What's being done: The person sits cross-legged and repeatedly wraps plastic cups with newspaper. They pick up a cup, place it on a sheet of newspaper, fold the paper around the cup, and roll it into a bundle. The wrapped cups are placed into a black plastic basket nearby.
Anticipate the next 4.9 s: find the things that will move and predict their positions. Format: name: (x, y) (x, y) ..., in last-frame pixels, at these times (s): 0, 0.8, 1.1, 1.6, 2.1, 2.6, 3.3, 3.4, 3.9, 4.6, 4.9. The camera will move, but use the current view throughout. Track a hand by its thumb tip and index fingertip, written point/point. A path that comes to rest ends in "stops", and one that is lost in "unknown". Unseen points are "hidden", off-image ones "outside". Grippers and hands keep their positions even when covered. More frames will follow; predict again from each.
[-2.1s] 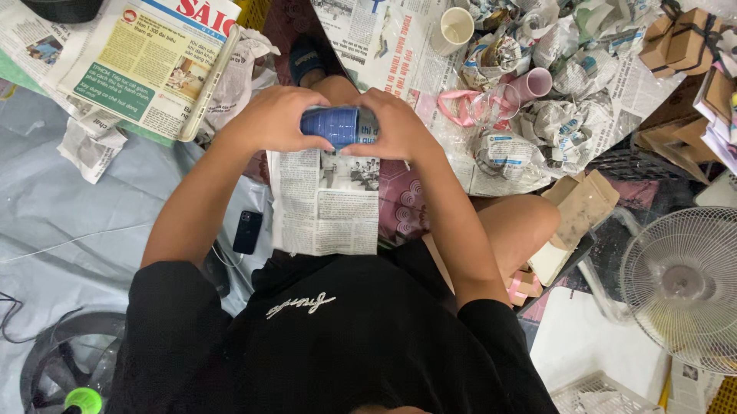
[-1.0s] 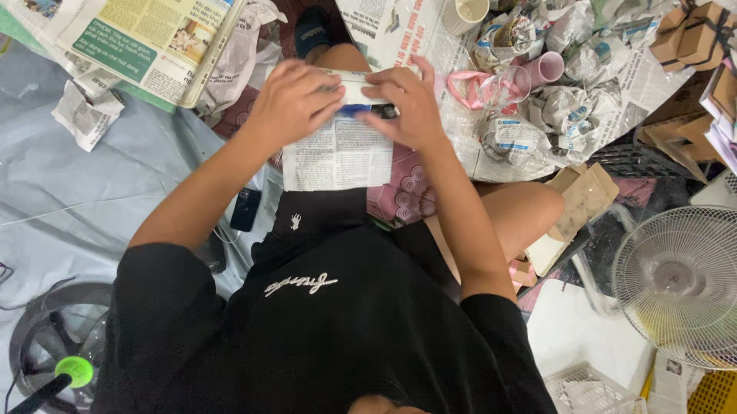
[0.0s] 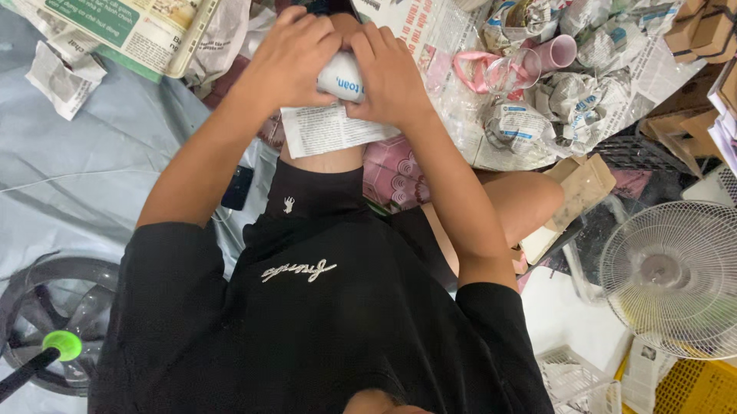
newspaper sheet with small blue lettering: (339, 106) (329, 113) (327, 133) (318, 135) (335, 165) (339, 168) (345, 183) (359, 185) (403, 198) (463, 212) (444, 183)
left hand: (332, 97)/(335, 46) (333, 149)/(340, 98) (327, 140)/(336, 114) (336, 181)/(347, 149) (316, 197)/(331, 158) (314, 187)/(313, 150) (330, 208)/(335, 170) (341, 211)/(348, 175) (389, 216)/(410, 174) (466, 234)/(487, 181) (456, 194)/(469, 156)
right hand: (348, 101)/(348, 44) (351, 135)/(347, 86) (343, 150)/(342, 98) (361, 179)/(348, 121) (362, 190)/(345, 157) (366, 191)/(369, 161) (392, 220)/(389, 204) (404, 218)/(404, 207) (424, 241)/(457, 195) (474, 237)/(497, 219) (448, 207)/(482, 194)

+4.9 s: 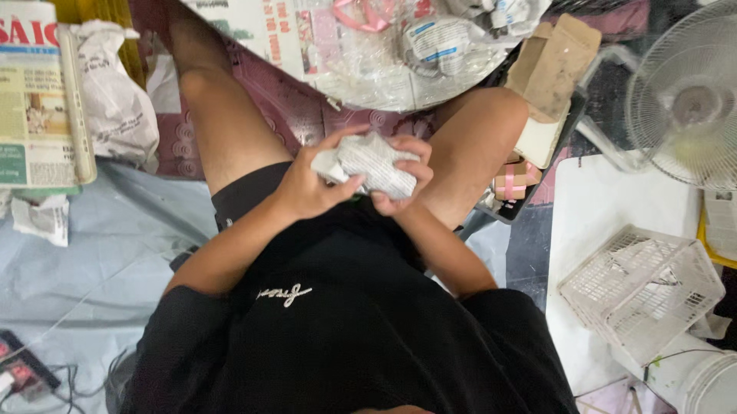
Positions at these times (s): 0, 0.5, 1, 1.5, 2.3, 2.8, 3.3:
newspaper sheet with small blue lettering: (368, 164) (330, 61) outside outside outside stops
left hand: (363, 181)/(366, 132) (315, 52)/(311, 38) (346, 0)/outside (342, 4)/outside outside outside outside
right hand: (377, 191)/(404, 160) (351, 96)/(375, 30) (346, 87)/(358, 43) (333, 99)/(333, 66) (274, 123)/(258, 82) (227, 140)/(208, 105) (212, 129)/(194, 100)

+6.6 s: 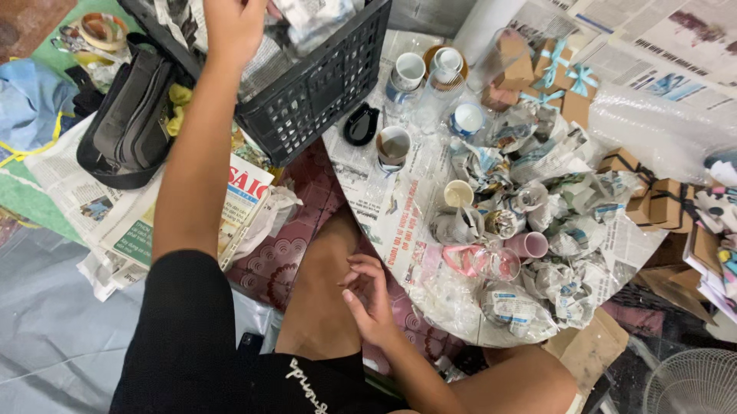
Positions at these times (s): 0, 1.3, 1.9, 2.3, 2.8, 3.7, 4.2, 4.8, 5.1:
newspaper sheet with blue headline: hidden (430, 331) (434, 311) (441, 280) (435, 303) (443, 304) (442, 298) (445, 282) (438, 305)
left hand: outside (434, 315)/(443, 310) (419, 295)/(429, 291) (401, 259)/(412, 246) (427, 294)/(426, 284) (440, 320)/(444, 280) (425, 301)/(443, 280) (419, 270)/(421, 255) (405, 256)/(405, 240)
right hand: (346, 294)/(354, 269) (420, 344)/(423, 333) (450, 320)/(451, 307) (478, 316)/(478, 307) (439, 320)/(450, 314) (455, 321)/(456, 309) (450, 323)/(451, 312) (486, 320)/(510, 312) (509, 321)/(533, 317)

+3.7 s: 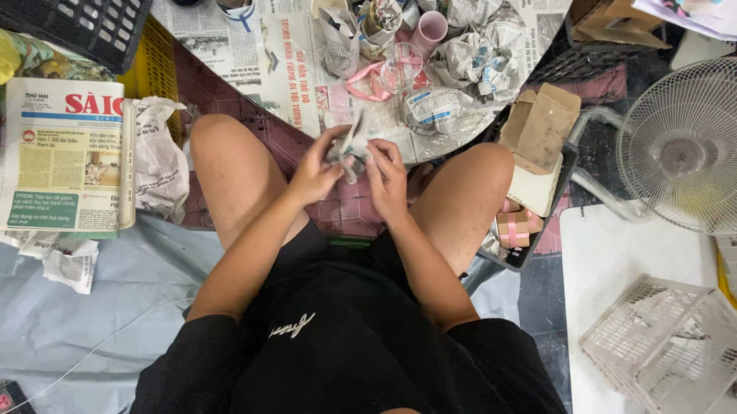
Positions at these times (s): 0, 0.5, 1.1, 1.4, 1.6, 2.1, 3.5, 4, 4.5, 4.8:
newspaper sheet with blue headline: (350, 149) (343, 143) (342, 126) (351, 154) (342, 162) (267, 196) (254, 201) (244, 192) (249, 203) (259, 212)
clear glass cup: (400, 66) (400, 66) (400, 66) (400, 66) (400, 66) (400, 66) (391, 54) (383, 62) (330, 99) (239, 152)
left hand: (351, 166)/(346, 127) (330, 155)/(333, 124) (309, 127)/(306, 110) (294, 120)/(288, 104) (286, 112)/(273, 86) (236, 151)/(217, 133) (298, 194)/(288, 177) (295, 197)/(291, 163) (297, 193)/(280, 158) (309, 194)/(286, 163)
right hand: (368, 160)/(365, 147) (362, 164)/(360, 153) (398, 144)/(419, 123) (424, 134)/(447, 118) (423, 131)/(444, 117) (335, 168)/(343, 161) (378, 74)/(397, 23) (381, 80)/(387, 30) (336, 120)/(359, 75) (262, 164)/(262, 120)

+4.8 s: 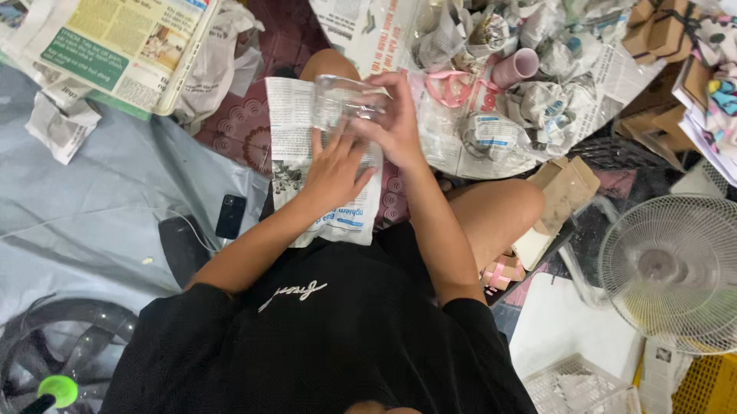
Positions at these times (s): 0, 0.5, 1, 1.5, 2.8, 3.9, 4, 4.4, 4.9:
newspaper sheet with blue headline: (320, 167) (308, 176) (317, 178) (315, 188) (308, 165) (312, 160) (310, 162) (309, 163) (305, 157)
clear glass cup: (349, 106) (331, 106) (330, 115) (337, 124) (325, 143) hidden hidden hidden hidden
left hand: (374, 171)/(368, 134) (308, 113)/(280, 52) (318, 142)/(308, 53) (314, 153)/(325, 101) (308, 149)/(307, 132) (294, 164)/(320, 121) (298, 166)/(323, 123) (291, 177)/(316, 130) (302, 177)/(311, 132)
right hand: (357, 126)/(376, 86) (335, 137)/(356, 93) (336, 148)/(354, 101) (341, 157)/(349, 118) (334, 157)/(326, 131) (326, 163)/(331, 146) (324, 164)/(324, 145) (325, 170)/(319, 150) (327, 179)/(331, 140)

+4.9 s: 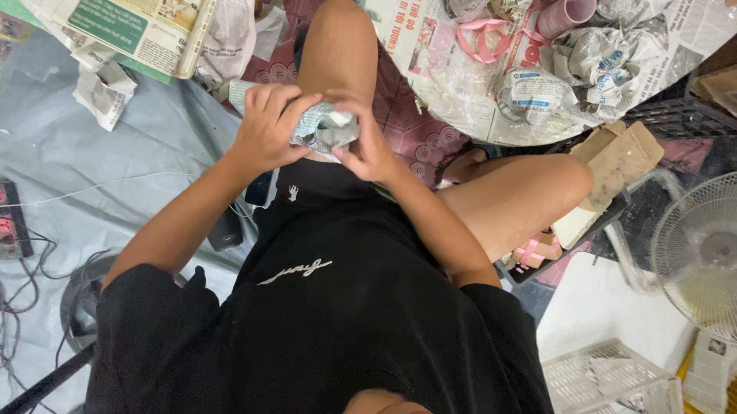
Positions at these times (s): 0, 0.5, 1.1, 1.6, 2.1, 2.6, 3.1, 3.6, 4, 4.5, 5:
newspaper sheet with blue headline: (311, 124) (311, 131) (310, 148) (318, 157) (329, 146) (419, 131) (513, 89) (547, 47) (541, 46) (530, 36) (530, 36)
left hand: (311, 146)/(316, 96) (302, 162)/(322, 120) (316, 171)/(320, 121) (338, 173)/(320, 119) (345, 166)/(325, 113) (403, 143)/(399, 109) (501, 114)/(522, 50) (525, 64)/(574, 23) (527, 61)/(565, 20) (487, 95)/(536, 59) outside
right hand: (334, 148)/(338, 105) (348, 147)/(344, 121) (336, 163)/(332, 151) (308, 179)/(306, 127) (339, 153)/(338, 128) (448, 150)/(453, 127) (535, 116)/(540, 82) (569, 108)/(577, 90) (532, 99)/(535, 81) (511, 113)/(520, 93) (389, 96)/(397, 59)

